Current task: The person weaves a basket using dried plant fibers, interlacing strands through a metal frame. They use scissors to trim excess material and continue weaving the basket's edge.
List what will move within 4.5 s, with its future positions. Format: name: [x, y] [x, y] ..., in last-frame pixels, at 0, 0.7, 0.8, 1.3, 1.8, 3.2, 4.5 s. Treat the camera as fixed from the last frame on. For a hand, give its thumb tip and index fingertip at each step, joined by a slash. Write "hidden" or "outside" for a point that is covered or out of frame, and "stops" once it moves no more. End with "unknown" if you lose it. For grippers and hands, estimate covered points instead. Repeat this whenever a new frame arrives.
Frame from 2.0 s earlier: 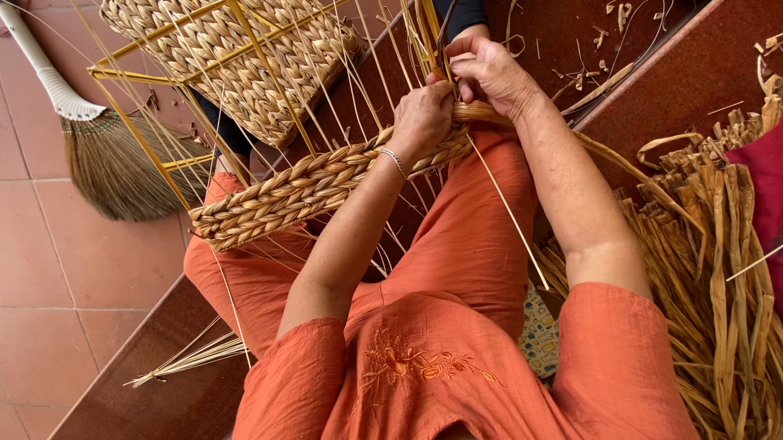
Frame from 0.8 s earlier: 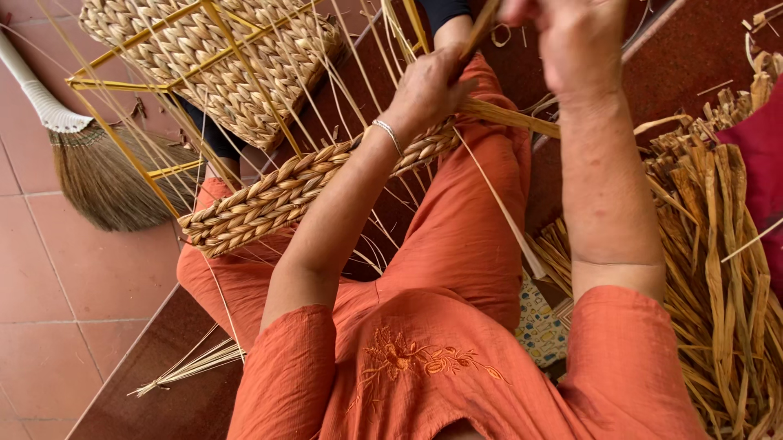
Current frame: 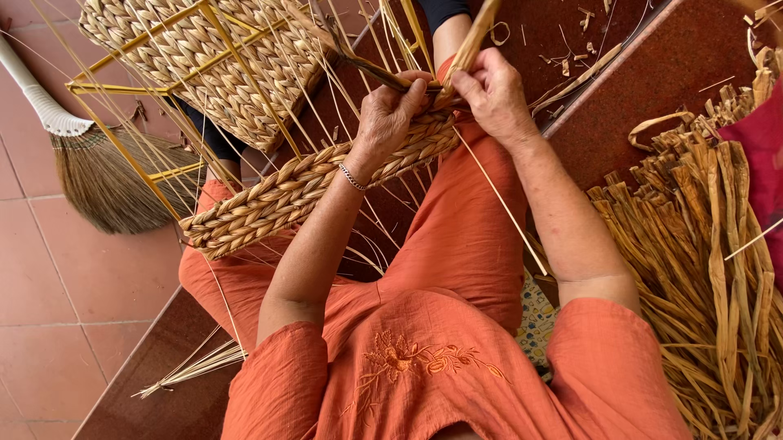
dark brown fiber strand: [377, 73] [365, 156] [363, 166] [360, 138] [424, 143] [425, 96] [406, 90]
golden dried fiber strand: [480, 31] [608, 1] [593, 15] [568, 45] [397, 61] [389, 155] [397, 177]
left hand: [422, 83]/[429, 74] [441, 106]/[446, 86] [418, 79]/[422, 59] [412, 64]/[407, 36] [376, 115]/[396, 127] [398, 150]/[388, 155] [394, 112]/[382, 56]
right hand: [456, 71]/[461, 66] [453, 59]/[444, 59] [449, 59]/[433, 68] [443, 72]/[440, 69] [438, 69]/[443, 86] [439, 62]/[434, 65] [428, 94]/[432, 90]

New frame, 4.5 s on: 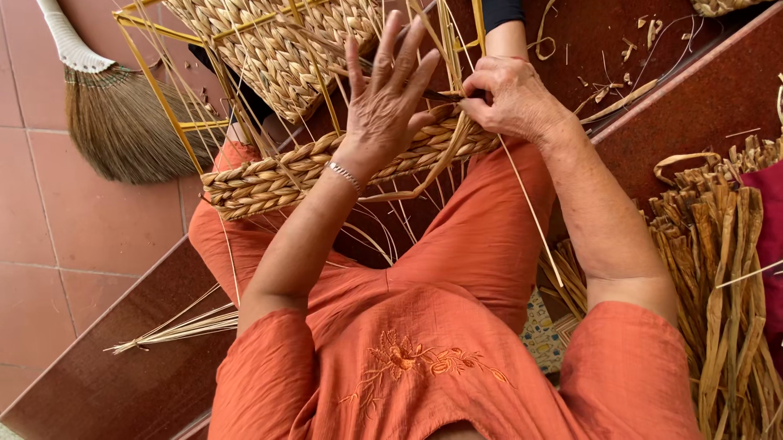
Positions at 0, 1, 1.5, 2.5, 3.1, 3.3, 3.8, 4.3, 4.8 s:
partly woven basket on yellow metal frame: [328, 147] [353, 140] [342, 135] [326, 136] [396, 119] [398, 123] [396, 127] stops
black-handled scissors: hidden hidden hidden hidden [543, 348] [545, 338] [565, 380] [642, 283] [531, 163]
dark brown fiber strand: [443, 94] [388, 117] [382, 114] [426, 87] [427, 67] [428, 74] [453, 67] [478, 61] [466, 67]
golden dried fiber strand: [428, 181] [423, 177] [419, 178] [477, 185] stops
left hand: [428, 115]/[428, 57] [349, 127]/[347, 123] [333, 129]/[328, 127] [402, 94]/[416, 81] [411, 74]/[405, 74] [406, 80]/[407, 80] unknown
right hand: [464, 102]/[469, 98] [473, 72]/[481, 54] [469, 71]/[478, 63] [666, 191]/[673, 187] [547, 335]/[553, 347] [520, 351]/[535, 359] [547, 385]/[560, 382] [656, 329]/[610, 265] [574, 167]/[500, 167]

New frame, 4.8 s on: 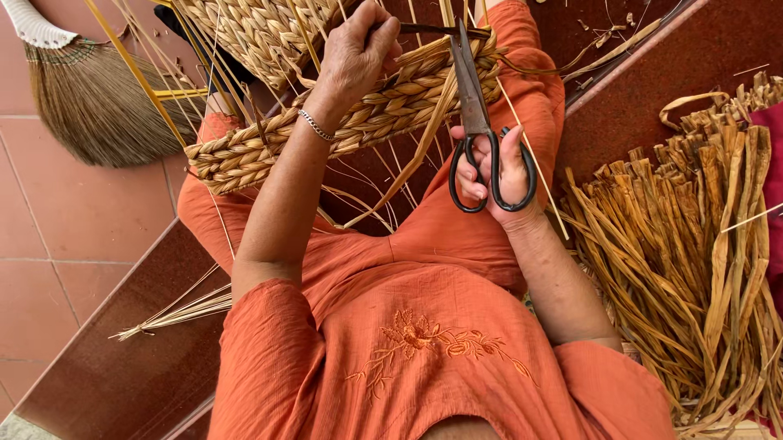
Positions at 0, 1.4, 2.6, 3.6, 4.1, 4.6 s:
partly woven basket on yellow metal frame: [343, 104] [336, 100] [344, 115] [347, 99] [351, 118] [330, 105]
black-handled scissors: [477, 125] [664, 102] [648, 100] stops
long tan dried fiber strand: hidden hidden hidden [586, 210] [517, 185] [160, 125]
golden dried fiber strand: [418, 153] [418, 153] [423, 166] [400, 149] [400, 149] [419, 152]
left hand: [393, 21]/[392, 30] [256, 86]/[245, 73] [357, 118]/[342, 130] [263, 113]/[239, 108] [472, 123]/[481, 111] [0, 129]/outside
right hand: [525, 126]/[453, 134] [628, 129]/[682, 105] [459, 37]/[464, 40] [572, 188]/[577, 182] [492, 116]/[498, 100] [467, 21]/[467, 8]

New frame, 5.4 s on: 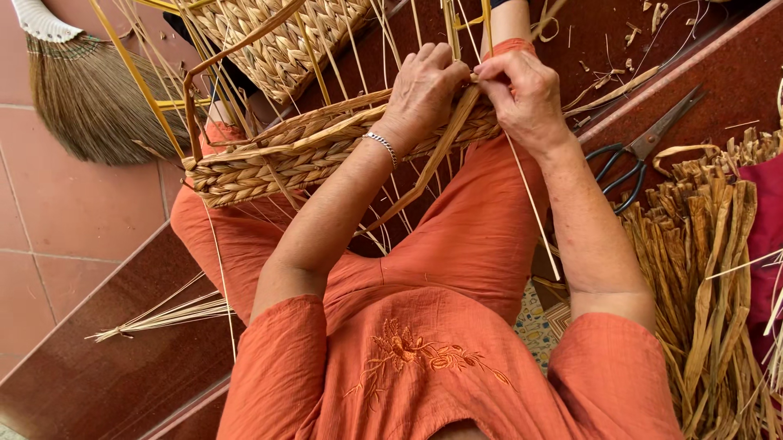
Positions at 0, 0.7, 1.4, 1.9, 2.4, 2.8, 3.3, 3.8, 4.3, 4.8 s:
long tan dried fiber strand: [263, 31] [259, 32] [249, 28] [243, 13] [227, 16] [228, 57] [312, 114] [306, 88] [320, 84] [295, 48]
golden dried fiber strand: [431, 165] [340, 77] [376, 91] [324, 4] [399, 118] [376, 139] [352, 128] [406, 117] [349, 47] [341, 42]
left hand: [459, 83]/[461, 75] [360, 77]/[363, 65] [451, 46]/[439, 47] [407, 79]/[431, 83] [388, 117]/[372, 118] [318, 173]/[308, 177] [209, 160]/[210, 118] [348, 139]/[357, 136] [300, 55]/[292, 43] [419, 39]/[414, 40]
right hand: [478, 73]/[483, 73] [469, 94]/[461, 73] [463, 67]/[459, 70] [453, 62]/[452, 62] [451, 53]/[459, 61] [430, 54]/[443, 33] [464, 67]/[467, 44] [466, 45]/[461, 14] [436, 71]/[436, 70] [442, 70]/[441, 68]

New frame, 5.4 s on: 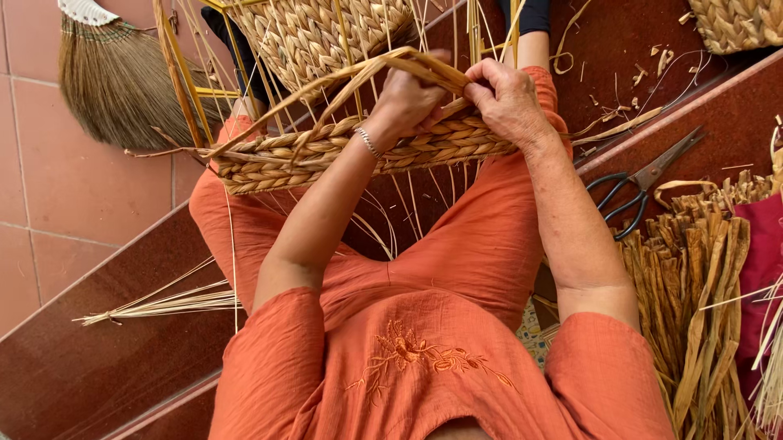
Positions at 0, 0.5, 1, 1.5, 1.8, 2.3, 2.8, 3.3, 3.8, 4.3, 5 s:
partly woven basket on yellow metal frame: [361, 127] [363, 130] [371, 136] stops
long tan dried fiber strand: [343, 73] [341, 60] [390, 105] [344, 165] [304, 144] [379, 49] [399, 47] [297, 109] [366, 136] [316, 88] [318, 76]
golden dried fiber strand: [361, 79] [365, 57] [407, 142] [397, 162] [392, 149] [311, 135] [312, 137] [396, 176] [392, 175] [381, 94] [371, 76]
left hand: [441, 87]/[445, 70] [415, 86]/[427, 95] [397, 118]/[392, 88] [302, 195]/[294, 197] [362, 175]/[358, 155] [389, 107]/[405, 99] [400, 61]/[412, 68] [384, 111]/[374, 96] [376, 153]/[355, 130] [352, 82]/[361, 82] [370, 88]/[379, 102]
right hand: [468, 88]/[468, 88] [469, 83]/[465, 82] [457, 103]/[458, 104] [459, 76]/[466, 86] [458, 80]/[464, 58] [452, 94]/[450, 89] [452, 90]/[450, 86] [439, 107]/[447, 109] [445, 81]/[459, 51] [426, 99]/[423, 97] [431, 92]/[429, 90]

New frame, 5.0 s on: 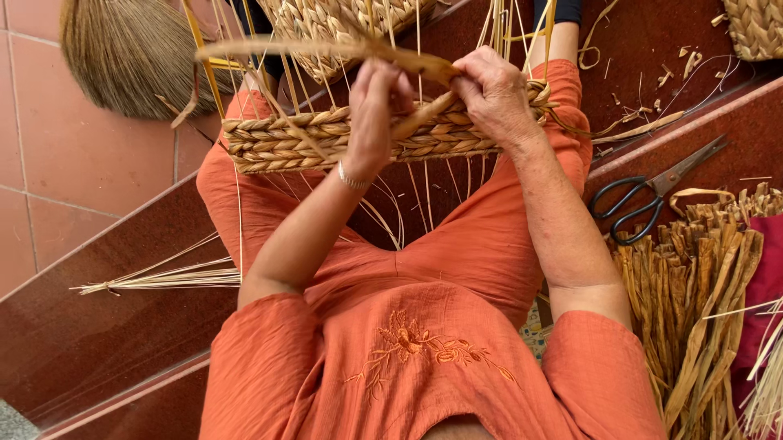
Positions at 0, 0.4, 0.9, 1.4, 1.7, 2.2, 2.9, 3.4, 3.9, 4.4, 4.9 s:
partly woven basket on yellow metal frame: [389, 117] [391, 118] [383, 117] [378, 117] [387, 111] [394, 114] [393, 112] [393, 111] [391, 112] [404, 111] [400, 113]
long tan dried fiber strand: [336, 51] [308, 85] [377, 131] [346, 119] [332, 113] [388, 42] [337, 66] [381, 115] [382, 127] [390, 36] [397, 19]
golden dried fiber strand: [391, 55] [289, 87] [395, 124] [371, 134] [382, 131] [307, 114] [304, 131] [302, 132] [325, 118] [295, 130] [391, 125]
left hand: [390, 68]/[398, 84] [395, 90]/[387, 54] [354, 142]/[349, 138] [323, 144]/[324, 120] [336, 147]/[332, 146] [393, 101]/[405, 86] [403, 99]/[416, 93] [356, 112]/[362, 114] [359, 138]/[352, 134] [389, 115]/[397, 107] [390, 54]/[393, 61]
right hand: [453, 77]/[451, 75] [446, 97]/[441, 96] [459, 76]/[457, 87] [447, 77]/[453, 58] [443, 82]/[434, 75] [446, 92]/[444, 89] [434, 73]/[436, 85] [440, 72]/[447, 86] [421, 94]/[413, 87] [434, 83]/[439, 82] [439, 83]/[434, 81]

